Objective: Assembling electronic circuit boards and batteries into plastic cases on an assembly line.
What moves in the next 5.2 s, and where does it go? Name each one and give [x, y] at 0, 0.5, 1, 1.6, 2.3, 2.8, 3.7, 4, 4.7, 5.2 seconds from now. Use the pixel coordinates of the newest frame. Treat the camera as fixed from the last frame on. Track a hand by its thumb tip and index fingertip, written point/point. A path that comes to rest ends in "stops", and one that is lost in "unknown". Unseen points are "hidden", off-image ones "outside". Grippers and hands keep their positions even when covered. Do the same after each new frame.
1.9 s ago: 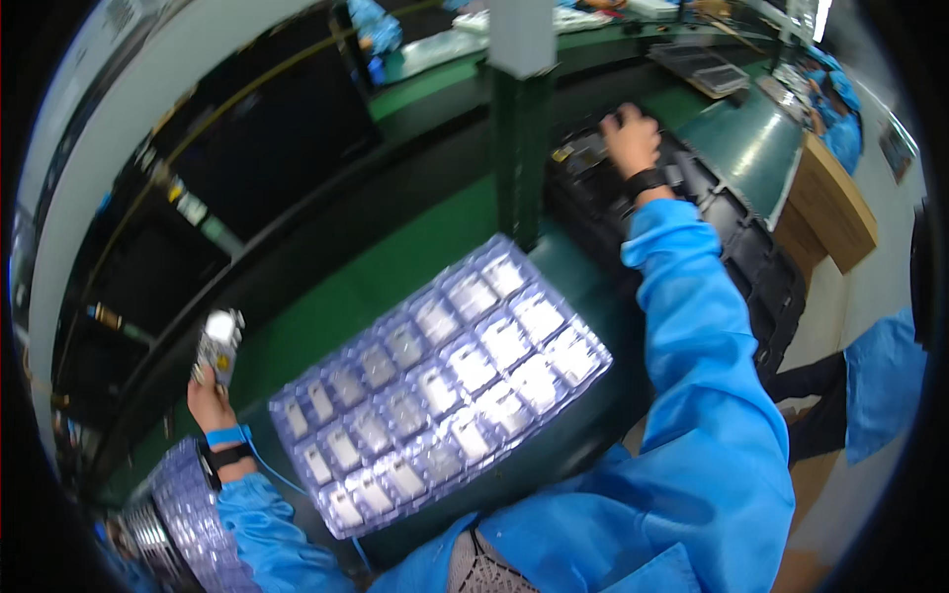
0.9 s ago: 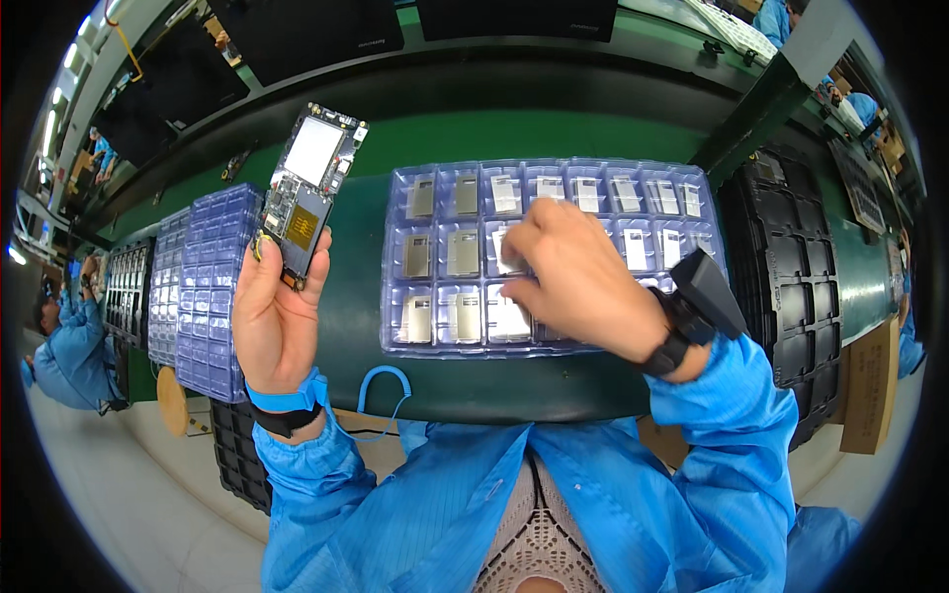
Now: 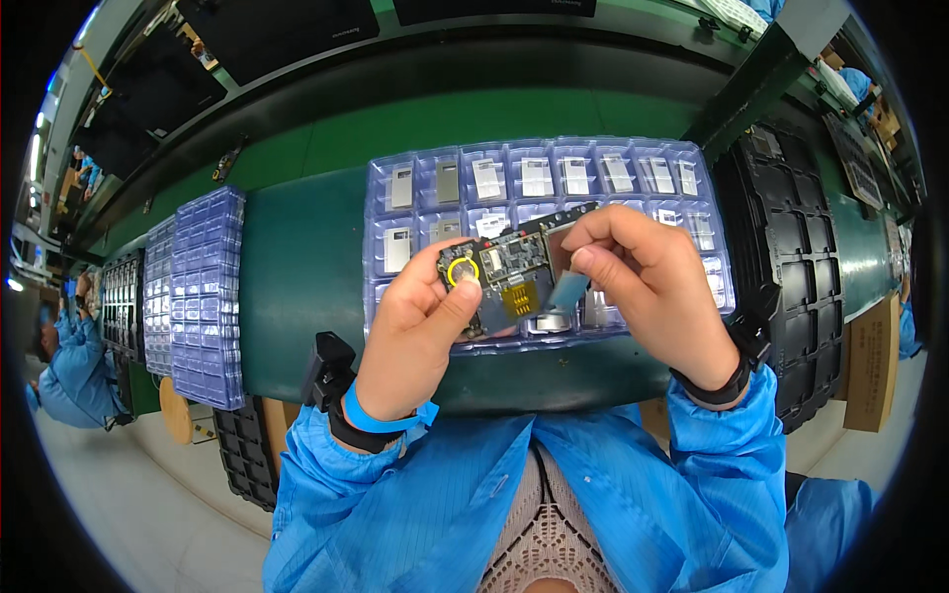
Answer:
circuit board with yellow ring: [522, 267] [476, 230] [488, 231] [512, 243] [544, 282] [552, 273] [555, 260] [555, 259] [551, 267] [558, 274]
small metal shield cover: [568, 291] [546, 384] [569, 366] [610, 330] [556, 271] [556, 269] [556, 272] [555, 274] [552, 271] [552, 279]
left hand: [475, 277]/[480, 245] [435, 242]/[447, 218] [443, 245]/[454, 221] [464, 264]/[470, 234] [510, 293]/[510, 256] [518, 298]/[513, 253] [527, 287]/[510, 264] [525, 287]/[502, 272] [519, 289]/[498, 276] [523, 285]/[505, 270]
right hand: [586, 253]/[579, 245] [578, 423]/[581, 411] [553, 381]/[555, 372] [645, 316]/[622, 319] [579, 267]/[575, 248] [579, 262]/[576, 247] [569, 269]/[573, 257] [572, 271]/[583, 251] [571, 274]/[591, 245] [575, 265]/[594, 229]

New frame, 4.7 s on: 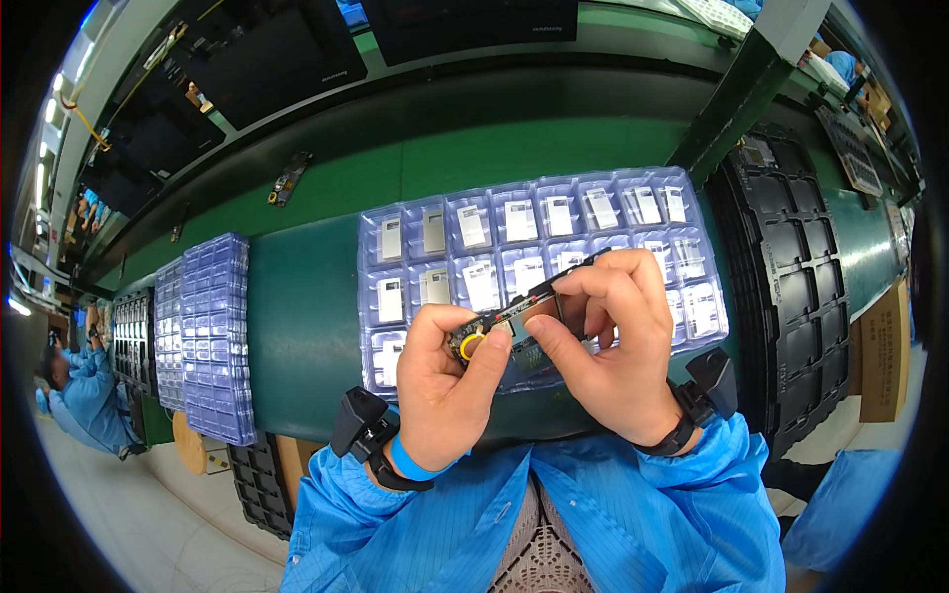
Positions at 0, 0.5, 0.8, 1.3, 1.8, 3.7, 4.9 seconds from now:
circuit board with yellow ring: [529, 314] [536, 320] [537, 329] [535, 318] [522, 294] [759, 198] hidden
circuit board with yellow ring: [289, 178] [289, 178] [289, 178] [289, 178] [289, 178] [274, 159] [332, 289]
small metal shield cover: [531, 319] [531, 326] [531, 329] [529, 320] [515, 284] [759, 188] hidden
left hand: [500, 337]/[480, 325] [504, 333]/[486, 319] [503, 332]/[485, 319] [503, 327]/[482, 300] [482, 286]/[473, 271] [258, 175]/[252, 173] [303, 341]/[275, 289]
right hand: [551, 319]/[567, 292] [554, 311]/[571, 274] [556, 320]/[571, 290] [552, 318]/[565, 281] [560, 273]/[566, 216] [772, 191]/[784, 186] [439, 234]/[446, 215]

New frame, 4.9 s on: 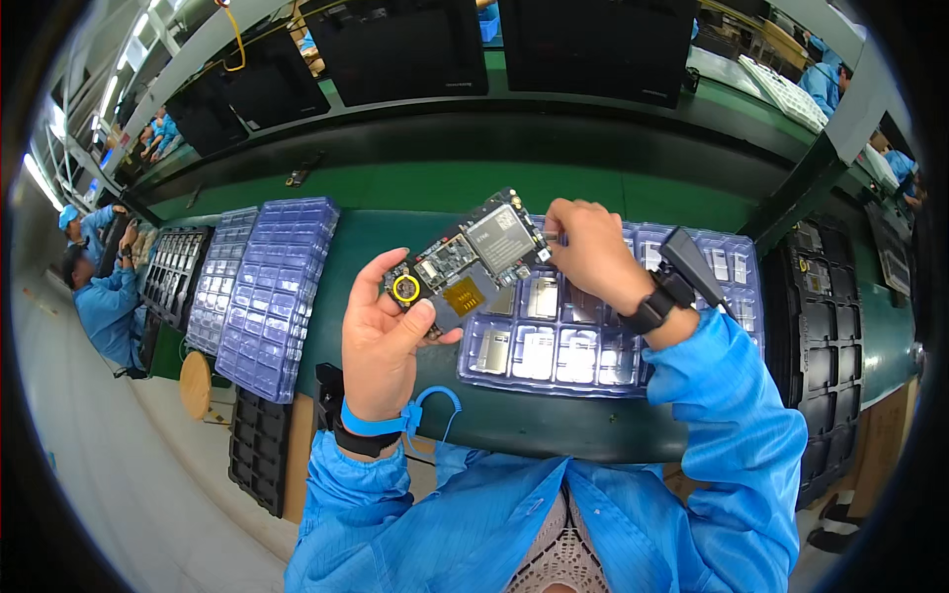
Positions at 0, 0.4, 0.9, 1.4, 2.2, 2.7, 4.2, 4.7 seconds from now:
circuit board with yellow ring: [466, 264] [573, 311] [604, 329] [607, 331] [623, 315] [625, 316] [619, 328] [704, 266]
small metal shield cover: [552, 237] [661, 260] [613, 328] [612, 329] [611, 332] [615, 332] [613, 334] [703, 266]
left hand: [428, 302]/[403, 250] [529, 335]/[522, 281] [580, 353]/[575, 298] [586, 356]/[584, 299] [589, 343]/[582, 309] [593, 345]/[585, 314] [591, 339]/[583, 307] [502, 200]/[496, 176]
right hand: [550, 246]/[559, 231] [669, 268]/[650, 252] [629, 327]/[632, 313] unknown

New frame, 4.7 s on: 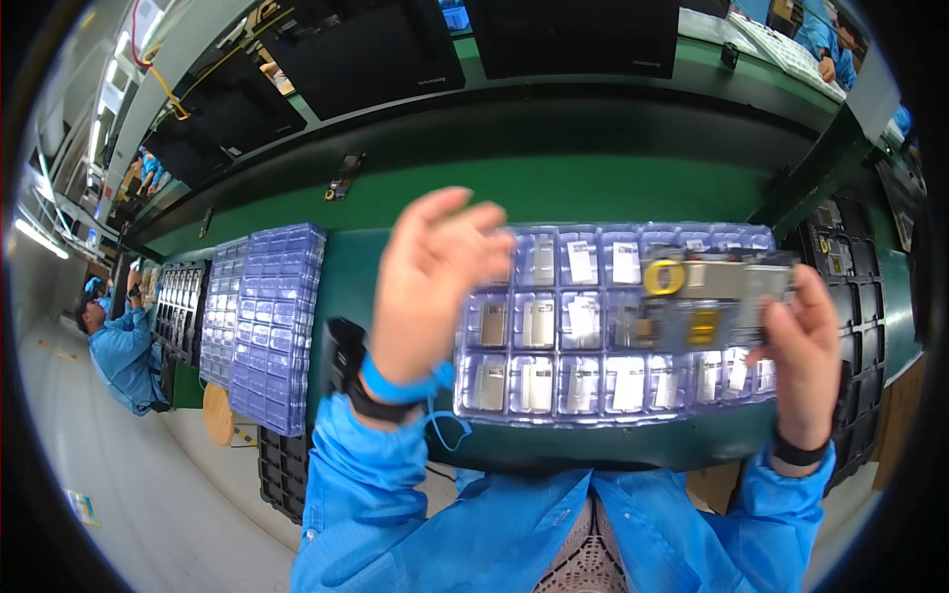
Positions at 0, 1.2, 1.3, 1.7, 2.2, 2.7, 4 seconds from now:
circuit board with yellow ring: [715, 299] [841, 299] [838, 305] [834, 299] [834, 296] [833, 293] [839, 310]
circuit board with yellow ring: [344, 176] [344, 176] [375, 161] [348, 160] [321, 142] [309, 176] [398, 345]
small metal shield cover: [715, 279] [836, 292] [834, 297] [831, 289] [831, 286] [829, 282] hidden
left hand: [468, 234]/[462, 200] [344, 182]/[326, 177] [345, 182]/[336, 177] [317, 179]/[313, 173] [271, 195]/[274, 176] [264, 226]/[266, 207] [321, 318]/[331, 263]
right hand: [775, 305]/[772, 270] [859, 291]/[856, 287] [858, 294]/[854, 290] [849, 297]/[853, 291] [847, 295]/[855, 295] [853, 295]/[853, 296] [551, 341]/[549, 326]

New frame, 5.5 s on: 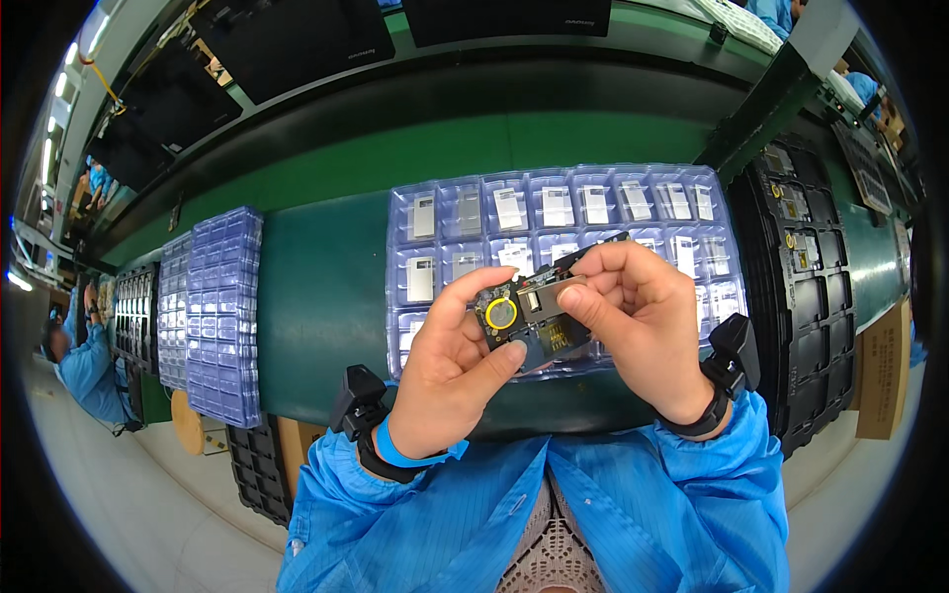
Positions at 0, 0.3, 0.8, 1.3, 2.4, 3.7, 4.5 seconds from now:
circuit board with yellow ring: [546, 304] [546, 305] [551, 303] [547, 302] [547, 316] [542, 320] [820, 300]
small metal shield cover: [550, 299] [552, 299] [552, 298] [549, 306] [546, 325] [543, 314] [816, 290]
left hand: [523, 351]/[508, 271] [525, 350]/[510, 270] [526, 348]/[512, 266] [524, 329]/[507, 279] [518, 335]/[501, 304] [520, 323]/[500, 286] [393, 276]/[390, 250]
right hand: [570, 292]/[578, 275] [570, 290]/[578, 274] [572, 289]/[579, 274] [564, 300]/[575, 285] [576, 313]/[604, 268] [570, 314]/[580, 280] [846, 290]/[845, 281]

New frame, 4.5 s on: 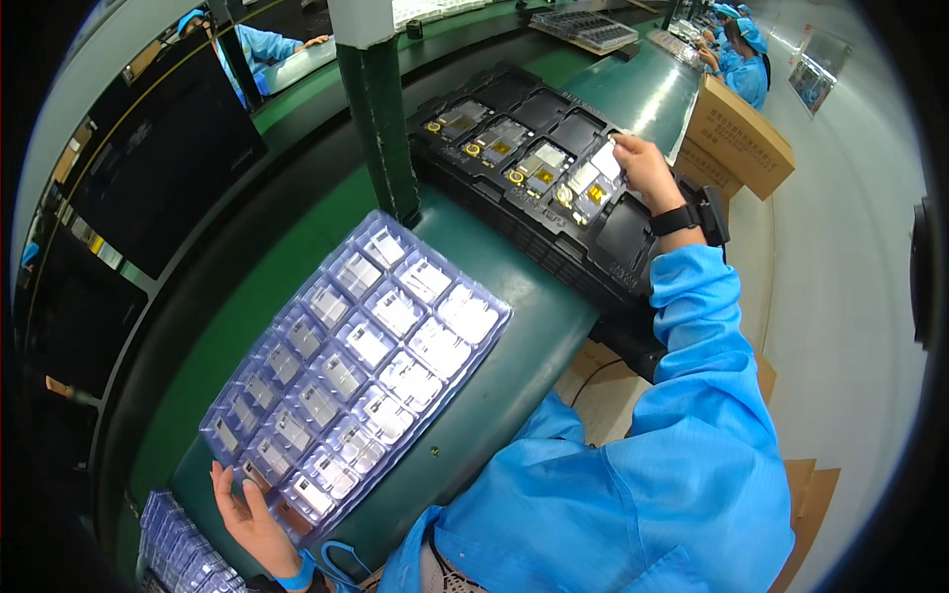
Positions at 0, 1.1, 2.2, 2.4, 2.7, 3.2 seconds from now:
circuit board with yellow ring: [592, 182] [580, 199] stops
circuit board with yellow ring: [127, 511] [127, 511] [127, 511] [127, 511] [127, 511] [134, 490]
small metal shield cover: hidden hidden [327, 382] [343, 371] [365, 374] [363, 387]
left hand: [243, 488]/[229, 472] [249, 490]/[227, 473] [148, 458]/[141, 452] [130, 444]/[128, 449] [136, 438]/[135, 448] [142, 449]/[142, 480]
right hand: [611, 148]/[605, 141] [398, 354]/[379, 323] [328, 371]/[324, 371] [335, 348]/[338, 354] [357, 349]/[364, 357] [361, 372]/[364, 386]

